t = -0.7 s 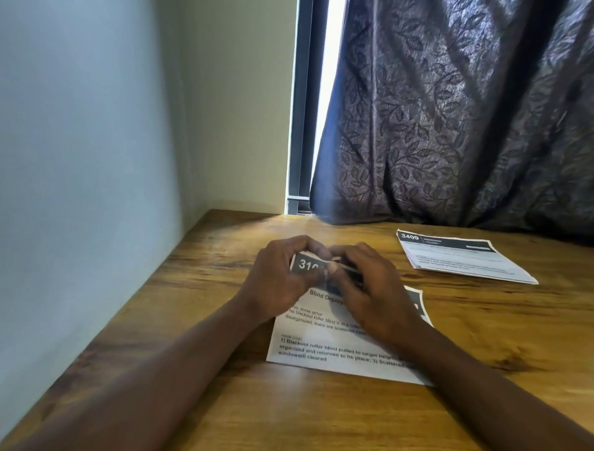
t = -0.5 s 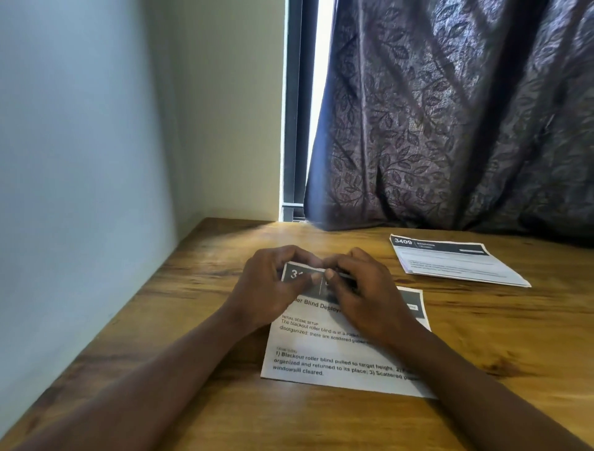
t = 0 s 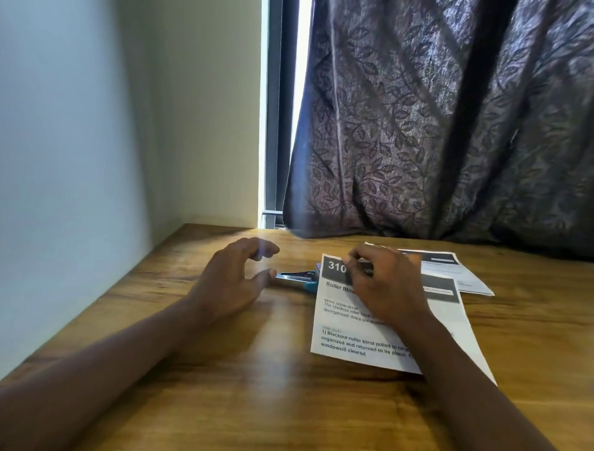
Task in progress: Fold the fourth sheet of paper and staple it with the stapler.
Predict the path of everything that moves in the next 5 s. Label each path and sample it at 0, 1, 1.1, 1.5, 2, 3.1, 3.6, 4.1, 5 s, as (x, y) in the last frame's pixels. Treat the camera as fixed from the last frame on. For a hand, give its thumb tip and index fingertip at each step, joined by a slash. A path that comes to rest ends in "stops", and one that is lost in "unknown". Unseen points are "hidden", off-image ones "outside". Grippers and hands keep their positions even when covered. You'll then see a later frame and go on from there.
printed paper sheet numbered 3108: (394, 314) (378, 310) (376, 310) (373, 309) (368, 312) (369, 324) (360, 330) (363, 329) (403, 243)
silver and blue stapler: (286, 280) (273, 261) (273, 262) (286, 275) (283, 270) (285, 276) (275, 265) (271, 284) (282, 280)
left hand: (274, 271)/(277, 250) (278, 257)/(288, 257) (272, 262)/(286, 255) (286, 270)/(295, 259) (283, 266)/(292, 254) (286, 274)/(298, 261) (274, 261)/(291, 249) (269, 281)/(284, 265) (346, 232)/(351, 241)
right hand: (345, 253)/(347, 259) (333, 253)/(334, 261) (330, 254)/(332, 262) (324, 256)/(327, 264) (328, 257)/(327, 268) (309, 283)/(304, 254) (317, 283)/(310, 251) (321, 275)/(314, 273) (486, 262)/(506, 252)

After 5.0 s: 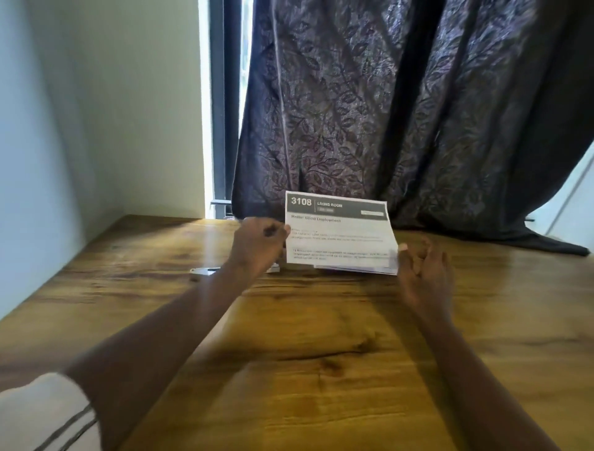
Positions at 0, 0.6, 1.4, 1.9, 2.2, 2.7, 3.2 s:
printed paper sheet numbered 3108: (339, 233) (359, 249) stops
silver and blue stapler: (219, 272) (219, 272) (219, 272) (219, 272) (215, 275) (231, 266) (360, 277)
small blue and white staple box: (269, 259) (269, 259) (269, 259) (269, 259) (271, 261) (308, 265) (422, 299)
left hand: (285, 226)/(290, 233) (321, 238)/(316, 243) (340, 265)/(323, 257) (253, 276)/(259, 245) (227, 288)/(231, 263) (245, 269)/(240, 259) (372, 277)/(347, 268)
right hand: (403, 250)/(420, 240) (404, 273)/(410, 254) (405, 271)/(408, 258) (318, 273)/(321, 254) (260, 261)/(273, 245) (304, 271)/(311, 255) (426, 308)/(431, 279)

